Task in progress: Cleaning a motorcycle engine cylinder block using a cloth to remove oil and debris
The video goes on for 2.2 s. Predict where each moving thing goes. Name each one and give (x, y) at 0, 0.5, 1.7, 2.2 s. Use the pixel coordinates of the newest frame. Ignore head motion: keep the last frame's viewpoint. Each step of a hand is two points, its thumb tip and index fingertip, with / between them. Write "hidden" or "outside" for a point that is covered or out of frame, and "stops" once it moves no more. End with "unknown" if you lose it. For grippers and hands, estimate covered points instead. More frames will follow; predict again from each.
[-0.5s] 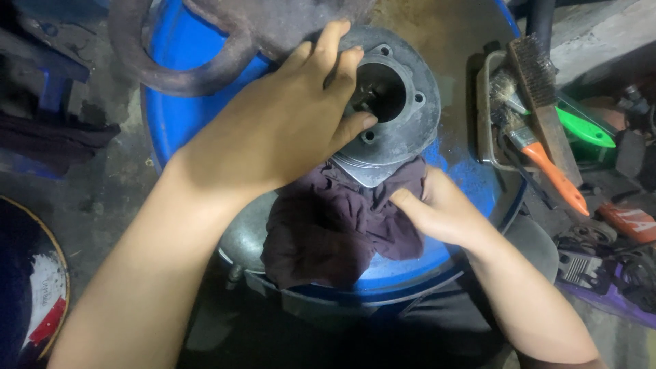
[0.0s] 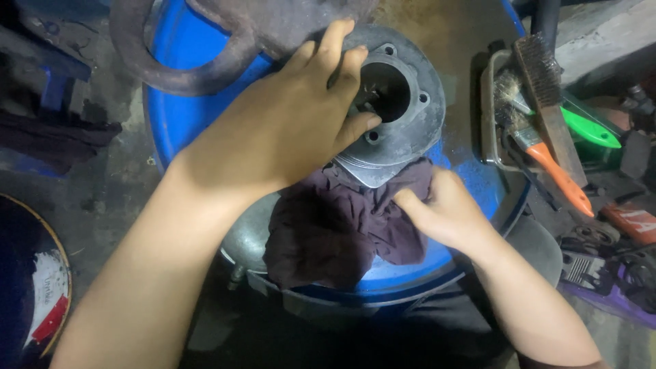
right hand: (400, 192)/(421, 204) (402, 184)/(381, 173) (431, 196)/(443, 207) (441, 177)/(451, 188)

